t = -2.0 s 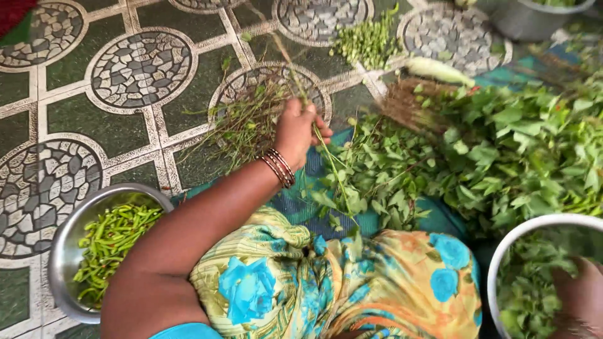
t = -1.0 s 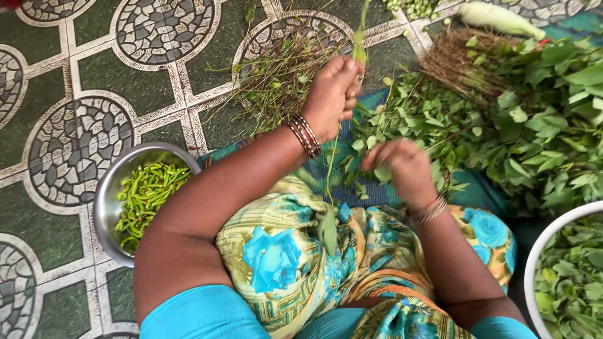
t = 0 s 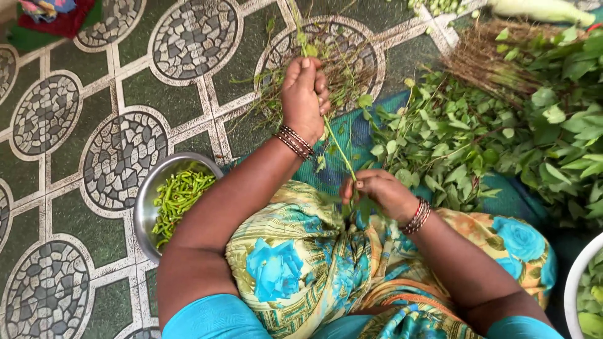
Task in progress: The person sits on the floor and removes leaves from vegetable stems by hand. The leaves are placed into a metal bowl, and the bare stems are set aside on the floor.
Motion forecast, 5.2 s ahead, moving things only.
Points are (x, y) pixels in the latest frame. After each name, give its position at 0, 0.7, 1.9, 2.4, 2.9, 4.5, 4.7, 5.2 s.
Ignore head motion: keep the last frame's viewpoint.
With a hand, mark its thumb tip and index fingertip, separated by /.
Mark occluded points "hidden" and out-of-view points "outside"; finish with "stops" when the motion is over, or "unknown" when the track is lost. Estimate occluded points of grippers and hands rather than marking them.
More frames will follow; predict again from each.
leafy green stem: (322, 115) (404, 139) (394, 139) (397, 127) (360, 88) hidden hidden hidden
left hand: (305, 58)/(315, 65) (391, 154)/(393, 155) (393, 152)/(385, 154) (391, 144)/(398, 132) (359, 74)/(371, 75) (333, 194)/(337, 183) (337, 187)/(333, 177) (357, 182)/(361, 168)
right hand: (357, 186)/(349, 197) (400, 154)/(383, 161) (355, 212)/(353, 215) (421, 151)/(419, 151) unknown

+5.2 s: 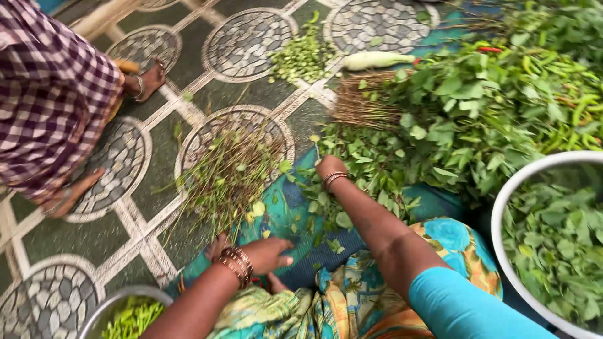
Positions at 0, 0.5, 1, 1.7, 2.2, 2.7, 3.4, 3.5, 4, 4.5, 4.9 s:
leafy reddish stem: hidden (296, 196) (275, 201) (283, 224) (267, 199) (279, 211) (256, 200) (254, 200) (232, 194) (231, 193) (224, 189)
left hand: (291, 261)/(291, 244) (290, 227)/(287, 212) (281, 204)/(285, 197) (285, 212)/(279, 220) (271, 196)/(272, 200) (277, 197)/(283, 202) (250, 183)/(257, 188) (250, 182)/(257, 187) (229, 177)/(235, 180) (222, 173)/(230, 178) (230, 192)/(234, 186)
right hand: (316, 164)/(325, 163) (302, 200)/(303, 197) (296, 220)/(285, 223) (295, 243)/(293, 240) (313, 203)/(304, 202) (286, 244)/(286, 248) (291, 226)/(289, 237) (283, 232)/(284, 243) (278, 239)/(278, 244) (285, 252)/(285, 256) (404, 162)/(402, 162)

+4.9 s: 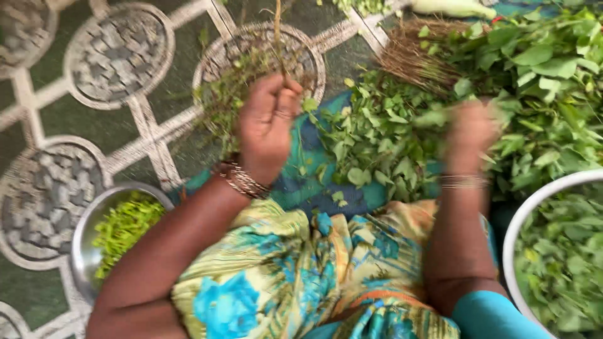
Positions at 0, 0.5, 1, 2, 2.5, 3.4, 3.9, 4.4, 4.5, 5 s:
leafy green stem: hidden hidden hidden (272, 69) (337, 104) (333, 124) (322, 114) (313, 114) (311, 109) (320, 114)
left hand: (290, 88)/(296, 83) (241, 103)/(228, 76) (308, 175)/(306, 164) (260, 56)/(264, 46) (329, 112)/(328, 111) (339, 121)/(327, 127) (326, 107)/(315, 118) (316, 99)/(306, 110) (306, 92)/(300, 105) (317, 96)/(321, 105)
right hand: (461, 122)/(458, 121) (520, 136)/(518, 137) (318, 106)/(322, 84) (341, 152)/(344, 146) (356, 138)/(354, 104) (334, 144)/(336, 139) (353, 125)/(350, 125) (345, 143)/(347, 139) (355, 147)/(360, 143) (344, 131)/(341, 125)

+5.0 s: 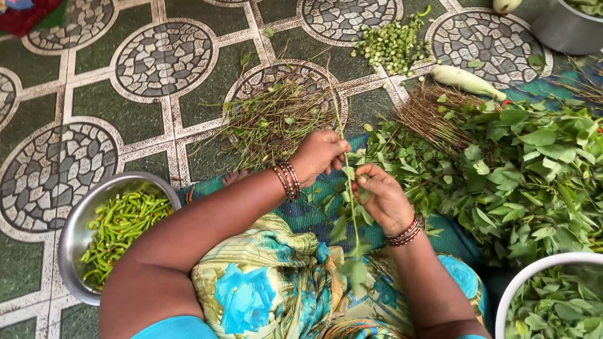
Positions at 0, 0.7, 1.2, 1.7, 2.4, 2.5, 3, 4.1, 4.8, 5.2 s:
leafy green stem: (346, 160) (344, 158) (297, 126) (365, 173) (328, 134) (336, 139) (301, 119) (291, 119) (290, 127) (283, 124)
left hand: (347, 144)/(348, 152) (347, 143)/(350, 152) (302, 113)/(310, 117) (364, 178)/(359, 176) (340, 129)/(344, 136) (345, 133)/(348, 141) (315, 112)/(318, 121) (292, 96)/(298, 106) (294, 102)/(298, 112) (289, 103)/(294, 111)
right hand: (364, 178)/(362, 173) (346, 198)/(347, 194) (369, 199)/(374, 196) (374, 179)/(375, 179) (347, 189)/(338, 187) (336, 201)/(328, 200) (342, 188)/(342, 191) (332, 224)/(332, 233) (345, 192)/(339, 210) (351, 210)/(330, 222)

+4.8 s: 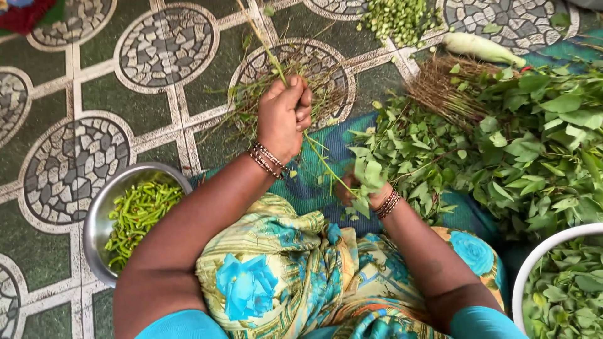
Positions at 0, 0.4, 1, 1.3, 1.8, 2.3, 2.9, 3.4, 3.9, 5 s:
leafy green stem: (294, 105) (286, 103) (266, 97) hidden hidden hidden hidden hidden hidden hidden
leafy green stem: hidden hidden hidden hidden hidden hidden hidden (332, 129) (296, 95) (349, 129)
left hand: (296, 77)/(301, 88) (290, 79)/(296, 88) (274, 78)/(278, 85) (312, 103)/(312, 98) (278, 83)/(261, 59) (334, 129)/(331, 126) (324, 143)/(323, 139) (321, 117)/(329, 133) (300, 94)/(303, 102) (350, 139)/(347, 143)
right hand: (355, 170)/(350, 189) (363, 189)/(341, 201) (350, 175)/(343, 179) (379, 158)/(368, 160) (573, 163)/(574, 149) outside (359, 172)/(360, 169) (355, 184)/(354, 179) (338, 187)/(335, 162) (349, 185)/(355, 187)

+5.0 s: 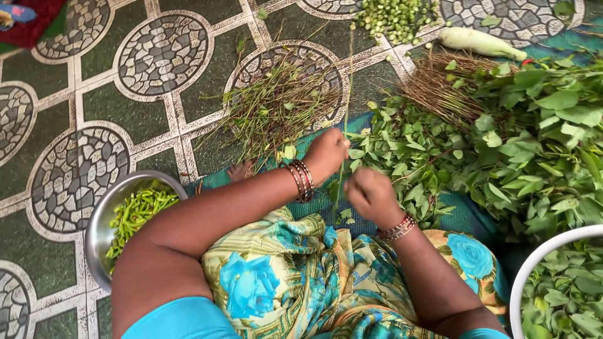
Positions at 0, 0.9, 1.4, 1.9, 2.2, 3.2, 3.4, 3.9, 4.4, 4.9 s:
leafy green stem: (346, 132) (343, 131) (358, 109) hidden hidden hidden hidden hidden hidden hidden
leafy reddish stem: hidden hidden hidden hidden hidden (422, 152) (375, 155) (355, 140) (353, 147) (335, 139)
left hand: (348, 141)/(345, 145) (344, 133)/(346, 142) (351, 125)/(353, 122) (287, 110)/(295, 105) (322, 165)/(317, 162) (360, 174)/(362, 167) (370, 172)/(370, 170) (357, 160)/(350, 163) (358, 165)/(352, 170) (345, 152)/(340, 156)
right hand: (347, 186)/(353, 189) (354, 183)/(349, 185) (478, 150)/(473, 144) outside (458, 155)/(447, 143) (419, 147)/(418, 146) (373, 155)/(374, 158) (356, 173)/(359, 157) (357, 174)/(359, 169) (372, 162)/(372, 161)

